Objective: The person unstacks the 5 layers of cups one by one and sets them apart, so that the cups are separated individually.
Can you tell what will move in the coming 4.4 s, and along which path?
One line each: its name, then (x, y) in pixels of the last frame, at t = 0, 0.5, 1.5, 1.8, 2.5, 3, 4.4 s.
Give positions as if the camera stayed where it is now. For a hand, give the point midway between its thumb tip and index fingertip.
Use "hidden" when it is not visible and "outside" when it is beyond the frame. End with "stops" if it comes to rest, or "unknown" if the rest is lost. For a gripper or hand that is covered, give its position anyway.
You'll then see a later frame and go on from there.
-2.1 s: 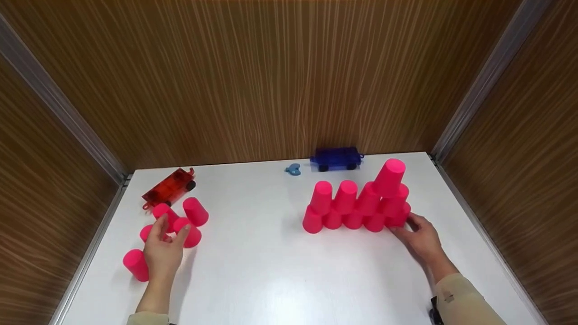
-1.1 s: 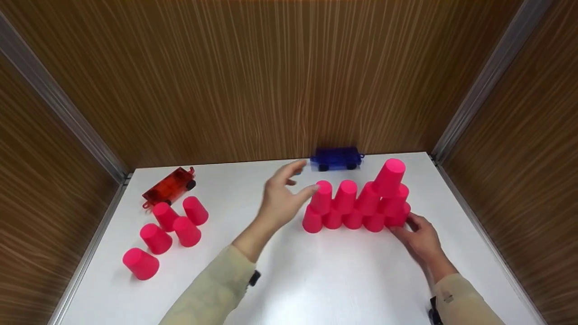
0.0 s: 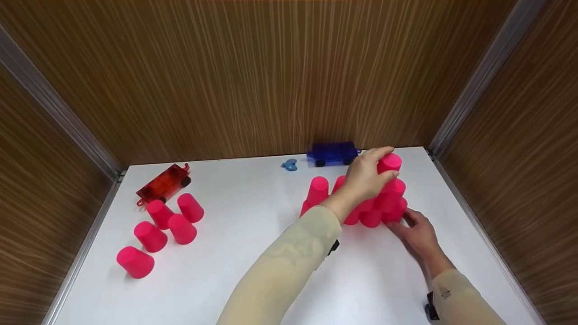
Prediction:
pink plastic cup: (389, 166) (357, 168) (198, 232) (178, 247) (170, 256) stops
left hand: (400, 158) (367, 158) (200, 220) (178, 233) (170, 243) (169, 243) (231, 198)

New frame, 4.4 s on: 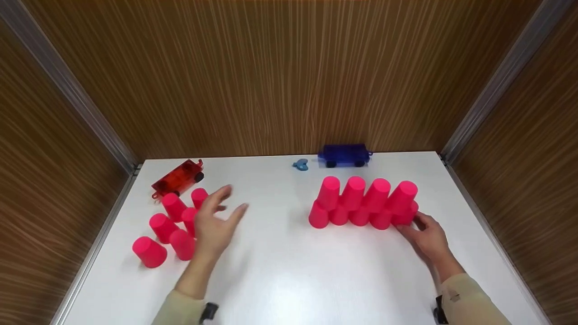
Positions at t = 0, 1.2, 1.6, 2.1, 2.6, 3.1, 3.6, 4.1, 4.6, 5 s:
pink plastic cup: (329, 192) (329, 190) (301, 182) (243, 191) (230, 195) stops
left hand: (245, 193) (335, 181) (306, 172) (245, 181) (232, 187) (231, 187) (231, 187) (285, 168) (360, 177) (364, 180)

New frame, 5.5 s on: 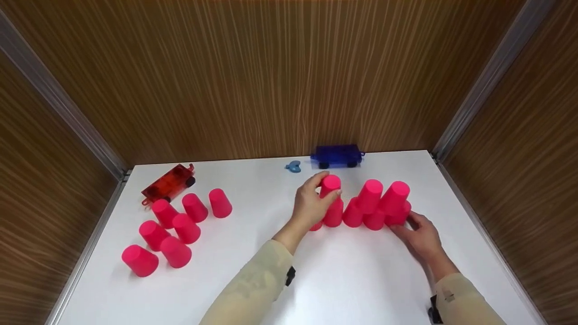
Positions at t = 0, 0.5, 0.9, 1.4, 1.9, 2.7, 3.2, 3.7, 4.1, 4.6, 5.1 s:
pink plastic cup: (331, 188) (301, 189) (274, 194) (240, 209) (224, 221) (218, 222) stops
pink plastic cup: (368, 196) (368, 196) (368, 196) (368, 196) (368, 196) (368, 196) (368, 196) (368, 196) (368, 196) (370, 192) (334, 183)
left hand: (339, 179) (307, 177) (279, 183) (245, 199) (228, 210) (222, 212) (226, 199) (329, 175) (376, 178) (381, 182) (343, 173)

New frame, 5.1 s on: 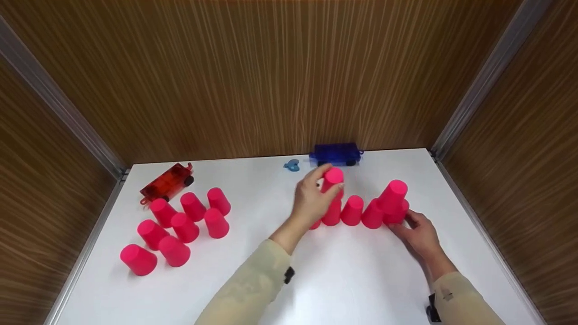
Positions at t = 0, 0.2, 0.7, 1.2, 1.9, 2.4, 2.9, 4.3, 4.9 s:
pink plastic cup: (332, 181) (299, 183) (232, 217) (211, 243) (207, 245) stops
pink plastic cup: (392, 197) (392, 197) (392, 197) (392, 197) (392, 197) (392, 197) (392, 197) (385, 188) (293, 175)
left hand: (341, 172) (305, 173) (236, 207) (214, 231) (210, 234) (221, 213) (326, 167) (394, 180) (300, 167)

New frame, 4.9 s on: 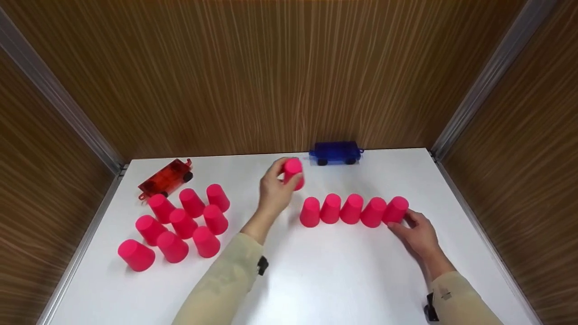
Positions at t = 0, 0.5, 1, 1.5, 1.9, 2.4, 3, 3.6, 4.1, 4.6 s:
pink plastic cup: (294, 172) (254, 192) (250, 196) stops
pink plastic cup: (310, 212) (310, 212) (310, 212) (310, 212) (310, 212) (310, 212) (297, 213) (253, 216) (246, 217) (245, 217)
left hand: (301, 164) (260, 183) (254, 187) (255, 184) (284, 183) (316, 198) (303, 202) (257, 207) (251, 208) (250, 208)

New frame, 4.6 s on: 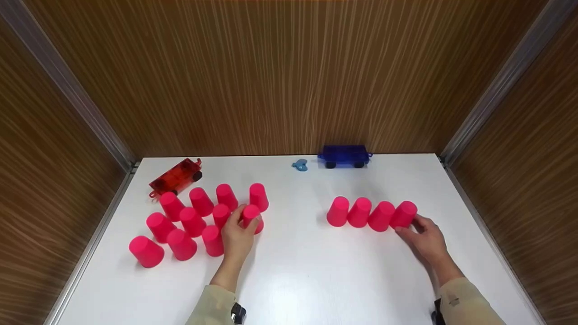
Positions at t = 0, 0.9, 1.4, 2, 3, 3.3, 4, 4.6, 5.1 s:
pink plastic cup: (338, 211) (338, 211) (338, 211) (339, 209) (279, 226) (260, 240) (247, 245) stops
left hand: (259, 208) (284, 190) (343, 192) (347, 201) (287, 217) (268, 229) (254, 234) (251, 231) (251, 222)

